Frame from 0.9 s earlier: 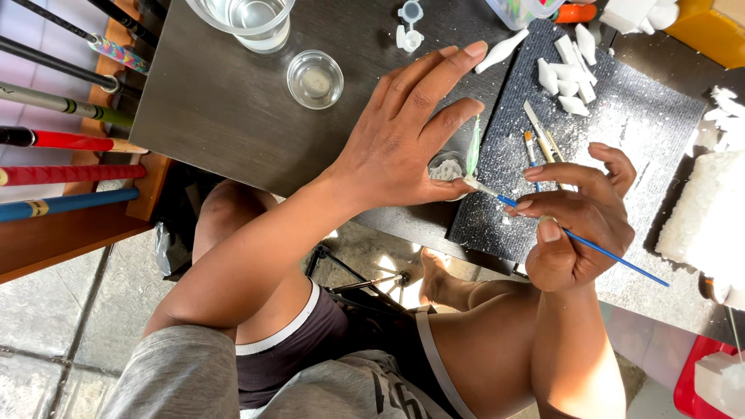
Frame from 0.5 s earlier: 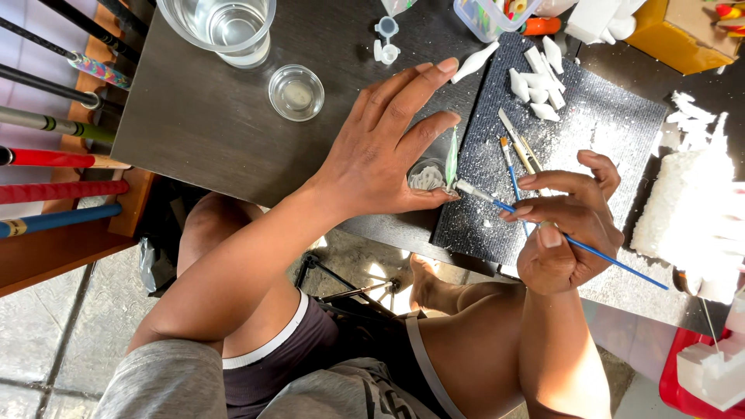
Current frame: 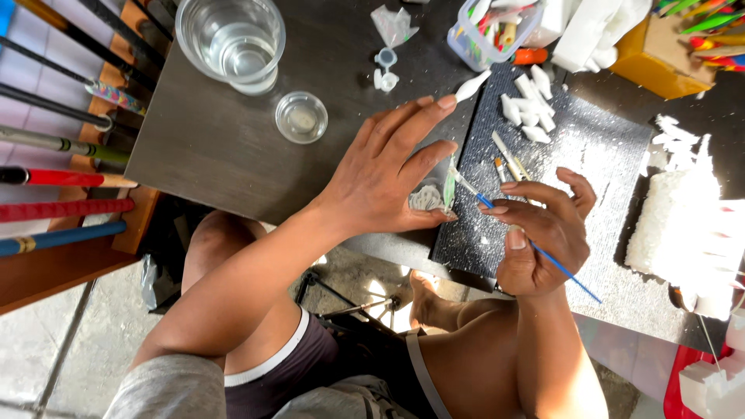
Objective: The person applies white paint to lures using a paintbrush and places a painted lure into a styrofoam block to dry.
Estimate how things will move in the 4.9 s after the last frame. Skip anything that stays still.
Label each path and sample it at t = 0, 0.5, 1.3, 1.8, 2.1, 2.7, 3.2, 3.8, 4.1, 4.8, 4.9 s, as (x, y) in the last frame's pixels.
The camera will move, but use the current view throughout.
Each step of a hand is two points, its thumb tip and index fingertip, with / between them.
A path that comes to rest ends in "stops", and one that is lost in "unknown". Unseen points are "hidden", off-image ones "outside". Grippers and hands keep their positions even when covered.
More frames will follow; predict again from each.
pale green lure: (449, 186) (448, 178) (456, 201) (463, 199) (465, 200) (465, 207) (454, 194) (440, 176) (437, 175) (428, 162) (428, 161)
blue paintbrush with white bristles: (526, 239) (543, 247) (539, 202) (530, 188) (533, 182) (530, 181) (556, 196) (509, 226) (499, 228) (498, 243) (502, 244)
left hand: (459, 211)/(448, 148) (465, 209)/(445, 140) (460, 227)/(466, 165) (460, 215)/(472, 169) (464, 210)/(476, 171) (461, 216)/(482, 178) (462, 215)/(461, 158) (457, 193)/(440, 140) (453, 190)/(436, 138) (446, 191)/(423, 125) (448, 189)/(423, 122)
right hand: (520, 228)/(497, 217) (535, 236)/(508, 236) (500, 203)/(512, 193) (480, 187)/(506, 183) (477, 186)/(509, 182) (476, 196)/(511, 179) (557, 196)/(536, 162) (508, 237)/(491, 209) (497, 237)/(475, 211) (494, 249)/(467, 221) (497, 253)/(470, 227)

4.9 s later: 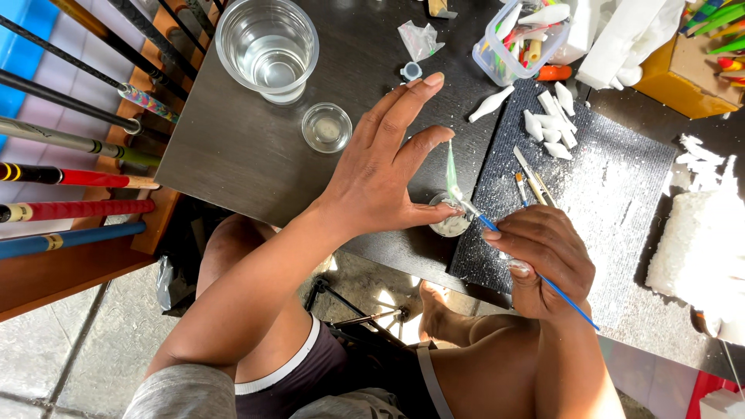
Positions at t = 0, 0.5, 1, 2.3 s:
pale green lure: (452, 173) (466, 196) (483, 225) (483, 217)
blue paintbrush with white bristles: (526, 260) (579, 218) (557, 213) (581, 209)
left hand: (470, 202)/(448, 135) (476, 233)/(469, 155) (483, 250)/(495, 191) (490, 246)/(497, 184)
right hand: (522, 268)/(493, 241) (584, 234)/(577, 213) (511, 215)/(527, 202) (566, 193)/(552, 171)

